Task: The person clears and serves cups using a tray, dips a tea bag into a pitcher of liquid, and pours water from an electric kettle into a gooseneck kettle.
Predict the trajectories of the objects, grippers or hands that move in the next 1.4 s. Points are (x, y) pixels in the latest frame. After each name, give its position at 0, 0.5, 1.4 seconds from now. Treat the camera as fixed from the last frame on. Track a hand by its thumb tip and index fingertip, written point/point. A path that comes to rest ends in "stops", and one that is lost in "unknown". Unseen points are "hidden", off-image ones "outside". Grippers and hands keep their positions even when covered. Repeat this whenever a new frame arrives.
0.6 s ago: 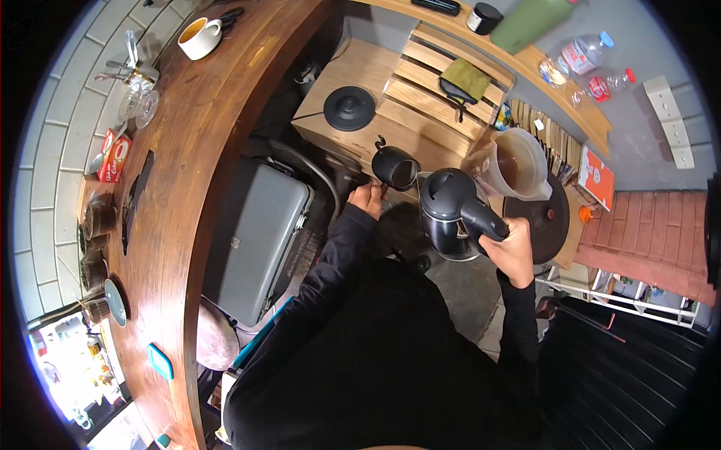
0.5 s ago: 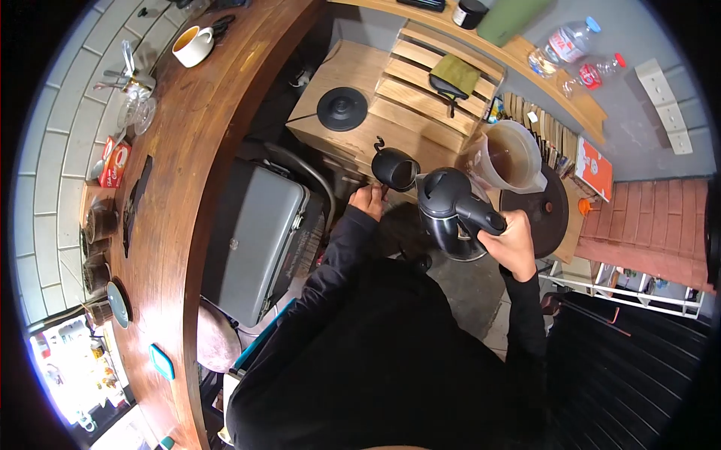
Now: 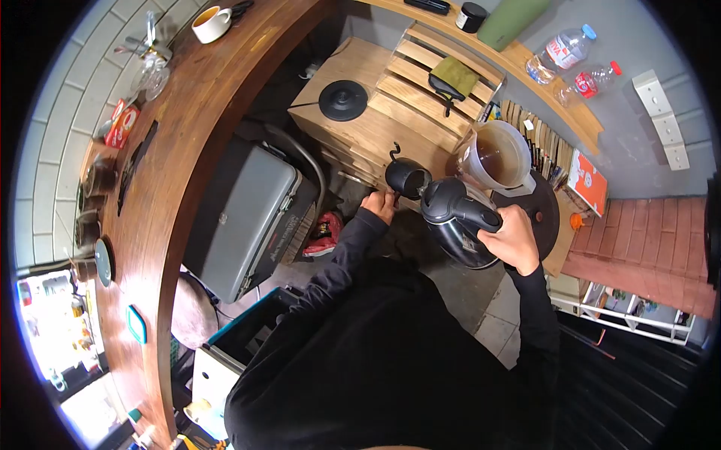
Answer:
black and steel electric kettle: (460, 223) (460, 225) (482, 233)
small black gooseneck kettle: (407, 179) (405, 182) (424, 189)
left hand: (392, 202)/(393, 192) (393, 204)/(390, 196) (411, 191)/(413, 210)
right hand: (485, 232)/(497, 230) (486, 233)/(494, 227) (503, 237)/(510, 231)

